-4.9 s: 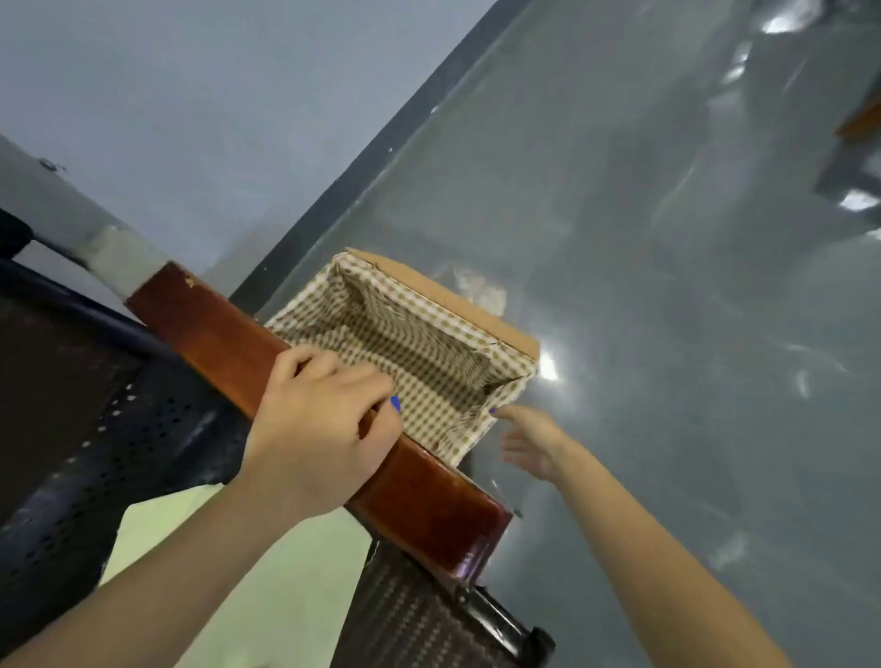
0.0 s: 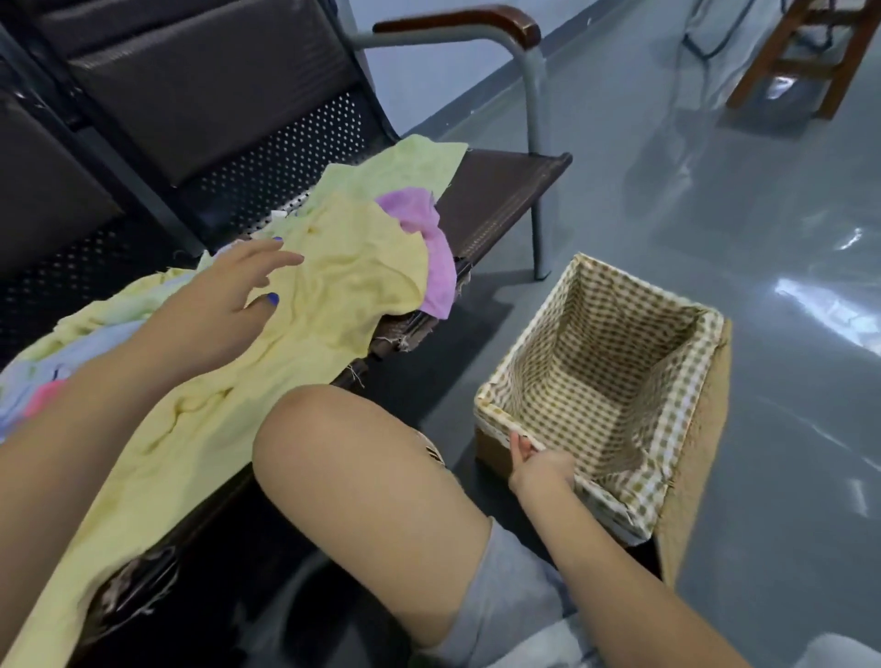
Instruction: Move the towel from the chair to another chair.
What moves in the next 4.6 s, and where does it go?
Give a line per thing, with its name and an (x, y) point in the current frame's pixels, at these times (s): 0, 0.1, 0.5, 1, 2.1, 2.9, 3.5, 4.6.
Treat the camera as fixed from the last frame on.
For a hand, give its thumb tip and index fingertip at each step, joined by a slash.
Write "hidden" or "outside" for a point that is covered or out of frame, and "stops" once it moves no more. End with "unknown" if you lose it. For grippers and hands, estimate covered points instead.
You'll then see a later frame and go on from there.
bunch of colorful towels: (207, 386) (207, 386) (207, 386) (207, 386) (114, 401) (78, 246) (375, 107) outside
left hand: (273, 296)/(310, 260) (269, 311)/(302, 278) (190, 350)/(215, 335) outside/(3, 469) (83, 448)/(22, 450) outside (344, 165)/(328, 147) outside

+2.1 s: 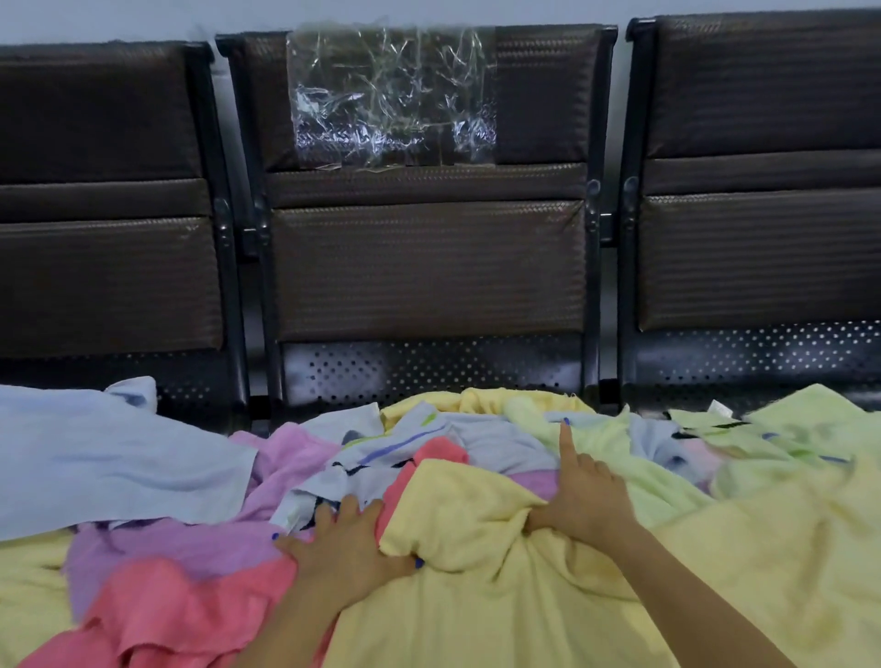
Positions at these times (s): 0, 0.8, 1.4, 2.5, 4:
bunch of colorful towels: (468, 516) (732, 491) outside hidden hidden
yellow towel: (30, 592) (30, 592) (30, 592) (30, 592) outside
left hand: (424, 557)/(380, 496) (561, 401)/(517, 353) outside outside/(302, 605) outside
right hand: (512, 512)/(563, 423) (720, 399)/(718, 375) outside (508, 548)/(532, 507) (387, 631)/(408, 561)

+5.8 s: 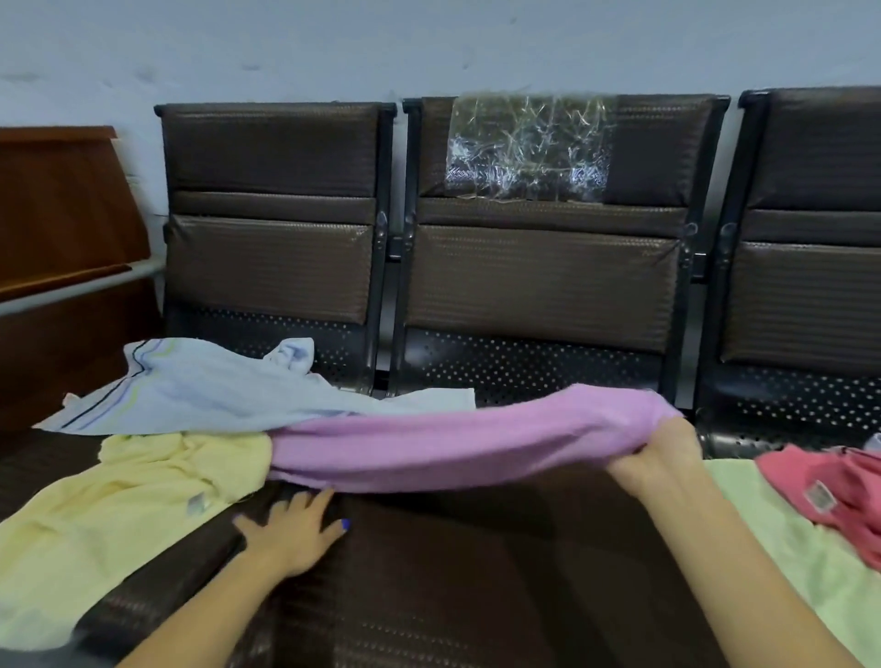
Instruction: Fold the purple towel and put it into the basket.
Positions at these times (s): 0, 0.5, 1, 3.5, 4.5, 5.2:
purple towel: (475, 443) (549, 483) (647, 536) (620, 585) (658, 631) (620, 611)
left hand: (345, 513)/(330, 478) (306, 506)/(318, 463) (519, 519)/(521, 540) outside (746, 529)/(693, 435) (614, 397)/(620, 427)

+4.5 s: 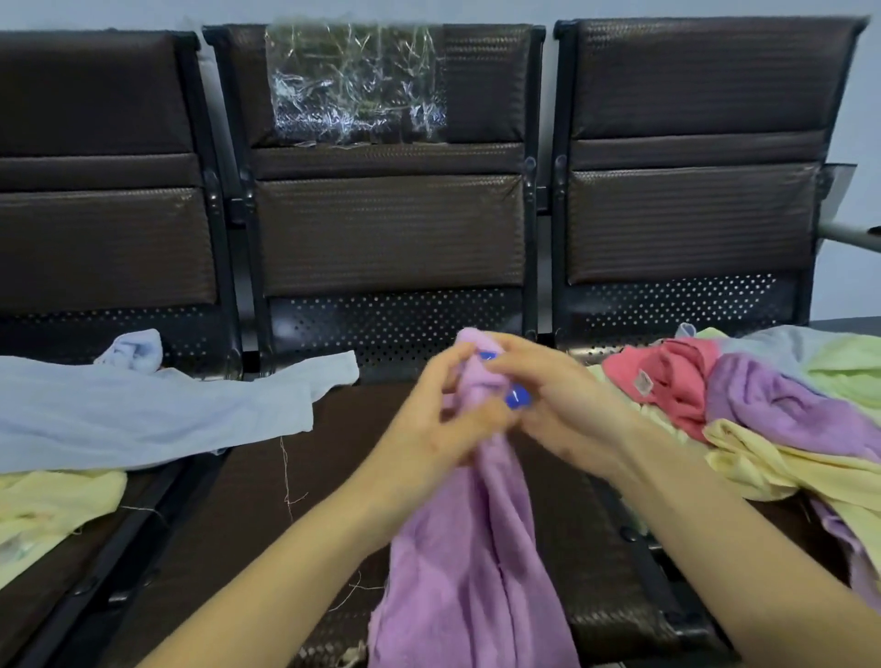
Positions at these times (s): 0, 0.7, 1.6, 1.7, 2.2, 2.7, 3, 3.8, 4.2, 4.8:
purple towel: (468, 530) (417, 516) outside outside (432, 526) (440, 565) (441, 571) (442, 503) (432, 435) (435, 471)
left hand: (536, 420)/(504, 347) (399, 322)/(408, 351) (102, 290)/(162, 275) (138, 360)/(208, 332) (286, 432)/(288, 460) (374, 489)/(354, 439) (411, 502)/(379, 468) (358, 415)/(340, 422) (354, 350)/(335, 355) (333, 431)/(321, 409)
right hand: (475, 365)/(449, 348) (435, 561)/(418, 545) unknown

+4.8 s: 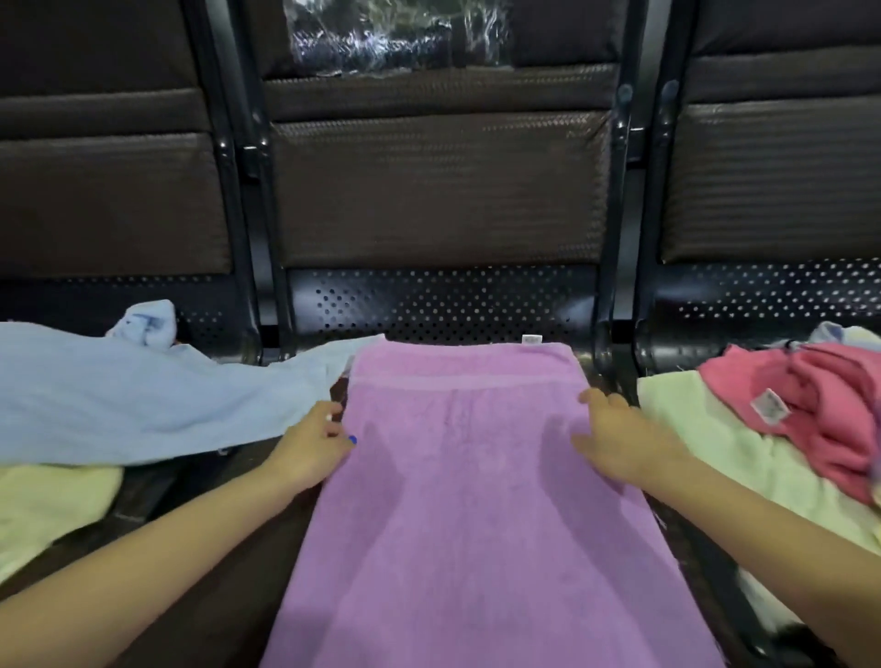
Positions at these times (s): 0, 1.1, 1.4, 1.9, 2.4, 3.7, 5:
purple towel: (475, 503) (489, 580) (484, 626) outside (491, 635) outside (488, 586)
left hand: (351, 441)/(340, 409) (276, 537)/(272, 532) outside outside outside outside (318, 571)/(388, 521)
right hand: (575, 427)/(582, 393) (637, 525)/(660, 551) (643, 568)/(688, 624) (709, 576)/(766, 654) outside outside (686, 501)/(671, 527)

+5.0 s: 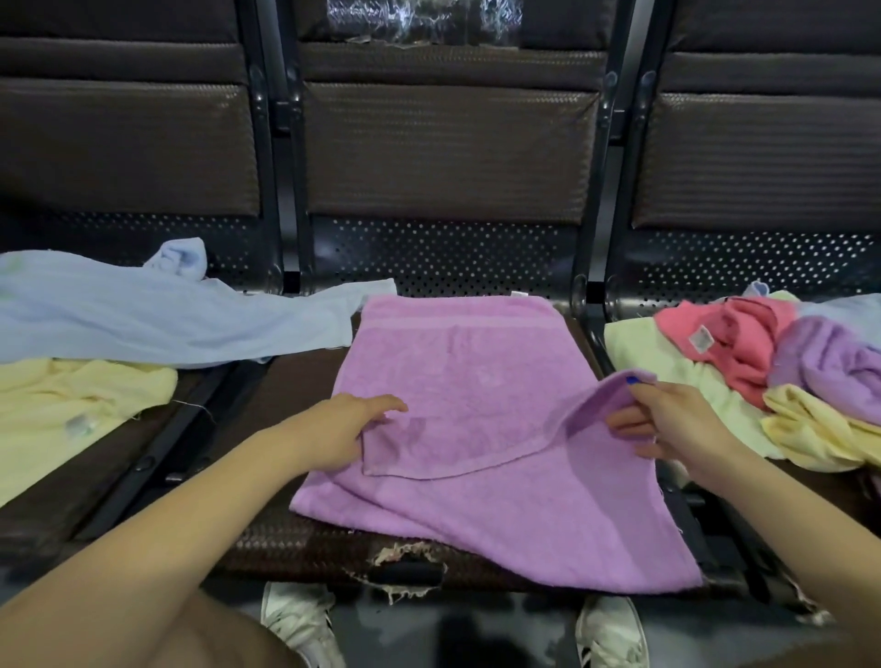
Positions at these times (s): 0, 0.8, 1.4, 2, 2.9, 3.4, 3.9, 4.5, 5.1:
purple towel: (482, 441) (492, 420) (472, 366) (468, 365) (465, 354) (461, 348) (461, 337) (513, 296) (561, 544)
left hand: (354, 434)/(406, 406) (358, 288)/(363, 309) (367, 279)/(374, 286) (378, 297)/(377, 305) (396, 299)/(385, 298) (375, 279)/(379, 286) (367, 265)/(372, 265) (229, 75)/(232, 32) (134, 295)/(150, 209)
right hand: (625, 384)/(614, 401) (631, 295)/(621, 298) (575, 283)/(566, 291) (550, 292)/(550, 311) (525, 310)/(540, 306) (531, 310)/(537, 315) (538, 278)/(548, 293) outside/(835, 68) outside

